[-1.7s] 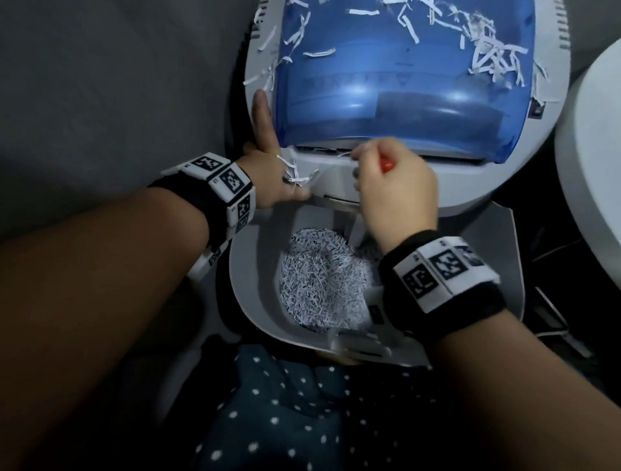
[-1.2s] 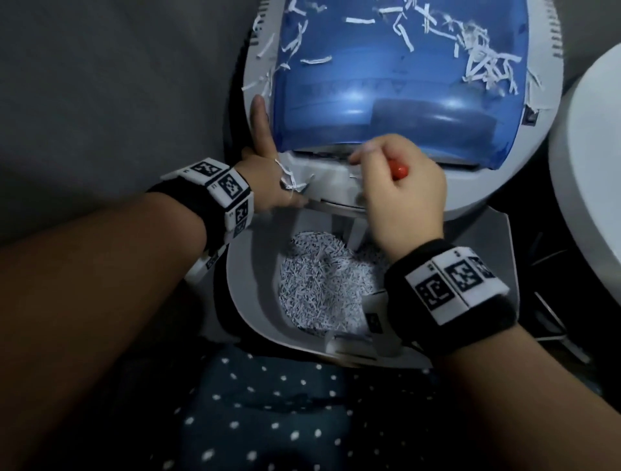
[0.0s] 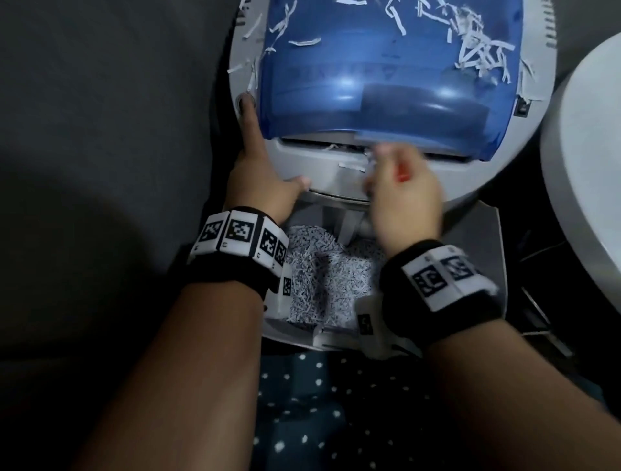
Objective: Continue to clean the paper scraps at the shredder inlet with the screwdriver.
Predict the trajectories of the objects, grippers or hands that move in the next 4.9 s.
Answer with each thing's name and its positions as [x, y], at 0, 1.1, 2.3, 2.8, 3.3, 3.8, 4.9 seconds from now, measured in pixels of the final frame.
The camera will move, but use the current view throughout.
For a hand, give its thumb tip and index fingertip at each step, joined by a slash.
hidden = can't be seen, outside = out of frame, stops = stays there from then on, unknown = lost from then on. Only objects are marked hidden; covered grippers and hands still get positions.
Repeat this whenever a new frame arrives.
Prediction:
red-handled brush tool: [398, 171] [374, 163] [459, 179] [361, 177] [423, 169] [406, 170] [437, 186]
left hand: [301, 179]/[239, 99] [300, 174]/[244, 100] [284, 176]/[237, 102] [287, 174]/[240, 105] [293, 185]/[241, 107] [298, 185]/[242, 107] [298, 191]/[245, 108]
right hand: [381, 146]/[367, 156] [355, 136]/[343, 161] [453, 153]/[434, 163] [344, 163]/[327, 164] [416, 154]/[396, 154] [391, 144]/[380, 154] [422, 166]/[408, 164]

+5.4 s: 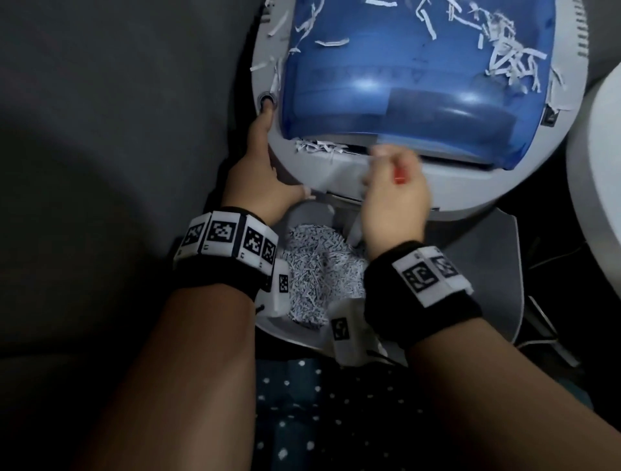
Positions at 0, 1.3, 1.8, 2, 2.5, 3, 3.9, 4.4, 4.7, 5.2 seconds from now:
red-handled brush tool: [397, 173] [410, 151] [379, 151] [422, 166] [442, 182] [422, 163] [347, 156] [426, 152] [468, 186] [362, 169]
left hand: [317, 194]/[269, 104] [312, 194]/[265, 107] [315, 167]/[262, 102] [307, 170]/[261, 103] [301, 178]/[264, 107] [294, 183]/[264, 107] [311, 183]/[269, 106] [308, 171]/[265, 104] [304, 174]/[264, 107] [305, 181]/[268, 105]
right hand: [379, 143]/[363, 148] [406, 116]/[385, 153] [360, 118]/[348, 151] [404, 138]/[380, 164] [465, 150]/[434, 174] [434, 132]/[406, 153] [328, 126]/[323, 152] [440, 115]/[401, 147] [456, 152]/[431, 169] [355, 158]/[339, 164]

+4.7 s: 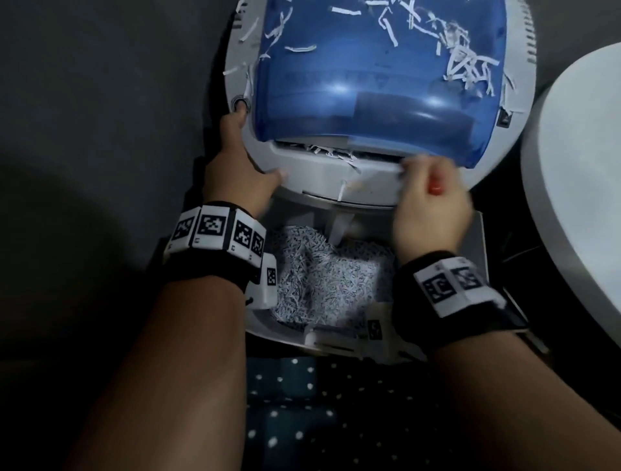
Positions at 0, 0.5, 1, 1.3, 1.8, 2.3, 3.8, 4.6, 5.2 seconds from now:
red-handled brush tool: [433, 183] [334, 168] [373, 160] [313, 144] [318, 135] [384, 137] [329, 150] [316, 138] [372, 158]
left hand: [281, 174]/[240, 109] [283, 181]/[243, 108] [274, 185]/[244, 108] [280, 184]/[244, 107] [278, 183]/[242, 106] [276, 184]/[241, 109] [275, 187]/[243, 107] [281, 187]/[245, 106] [285, 179]/[244, 110]
right hand: [421, 151]/[400, 167] [327, 158]/[312, 164] [383, 128]/[360, 155] [289, 116]/[290, 148] [292, 106]/[292, 136] [367, 102]/[346, 136] [313, 124]/[311, 153] [295, 108]/[289, 140] [354, 135]/[333, 149]

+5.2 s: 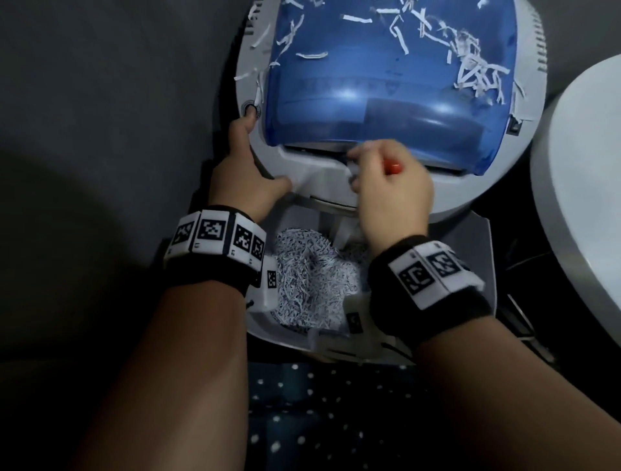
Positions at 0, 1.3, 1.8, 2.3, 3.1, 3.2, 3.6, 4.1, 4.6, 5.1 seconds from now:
red-handled brush tool: [382, 164] [382, 159] [372, 156] [481, 185] [400, 173] [394, 168] [401, 163] [351, 164] [325, 159] [370, 167]
left hand: [293, 183]/[254, 115] [284, 188]/[251, 115] [298, 184]/[251, 112] [290, 183]/[250, 115] [294, 188]/[254, 115] [296, 188]/[254, 115] [290, 195]/[253, 115] [296, 192]/[255, 114] [294, 197]/[254, 114] [291, 197]/[255, 116]
right hand: [365, 141]/[343, 155] [380, 134]/[356, 157] [352, 120]/[338, 155] [495, 163]/[462, 173] [395, 149]/[373, 164] [378, 141]/[359, 161] [393, 134]/[368, 157] [325, 140]/[314, 163] [315, 130]/[307, 161] [368, 136]/[344, 171]

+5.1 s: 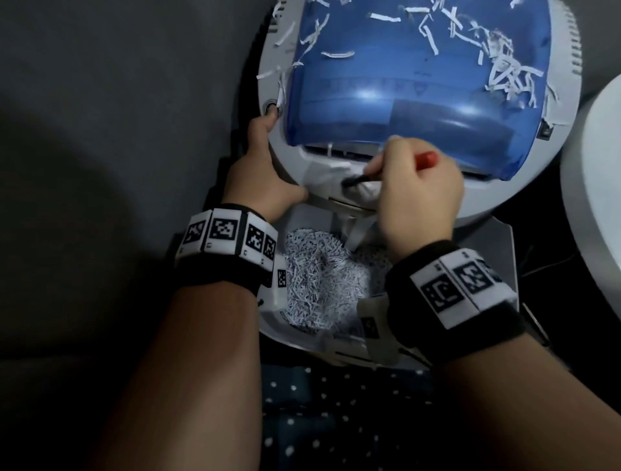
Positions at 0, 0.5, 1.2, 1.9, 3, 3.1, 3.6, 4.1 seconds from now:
red-handled brush tool: [394, 170] [427, 175] [408, 201] [407, 214] [514, 189] [485, 190] [449, 201] [384, 191]
left hand: [309, 198]/[275, 115] [310, 195]/[274, 113] [304, 183]/[270, 112] [304, 183]/[268, 112] [308, 174]/[267, 113] [311, 170]/[266, 112] stops
right hand: [394, 139]/[367, 173] [440, 143]/[412, 175] [395, 181]/[381, 204] [392, 186]/[382, 218] [515, 162]/[483, 184] [478, 154]/[449, 172] [435, 179]/[418, 190] [363, 166]/[350, 170]

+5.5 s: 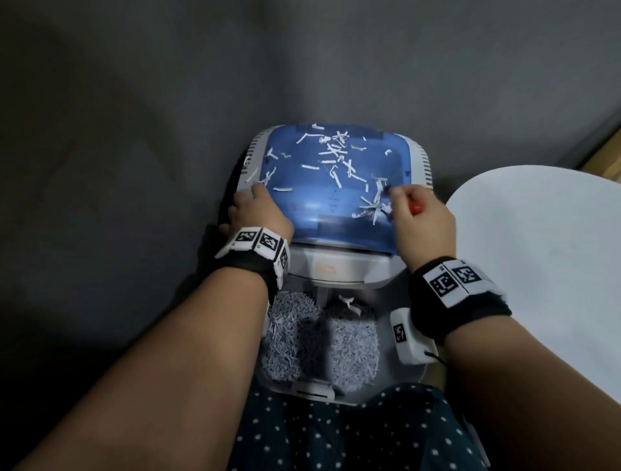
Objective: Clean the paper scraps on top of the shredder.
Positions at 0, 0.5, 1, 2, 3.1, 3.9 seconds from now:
red-handled brush tool: [408, 205] [416, 192] [449, 171] [423, 155] [319, 187] [404, 156]
left hand: [280, 221]/[260, 195] [330, 215]/[307, 187] [327, 215]/[307, 186] [323, 215]/[303, 184] [230, 209]/[218, 193] [306, 217]/[299, 192]
right hand: [398, 189]/[390, 201] [415, 171]/[401, 196] [449, 149]/[431, 171] [422, 143]/[413, 160] [309, 179]/[307, 195] [394, 153]/[392, 150]

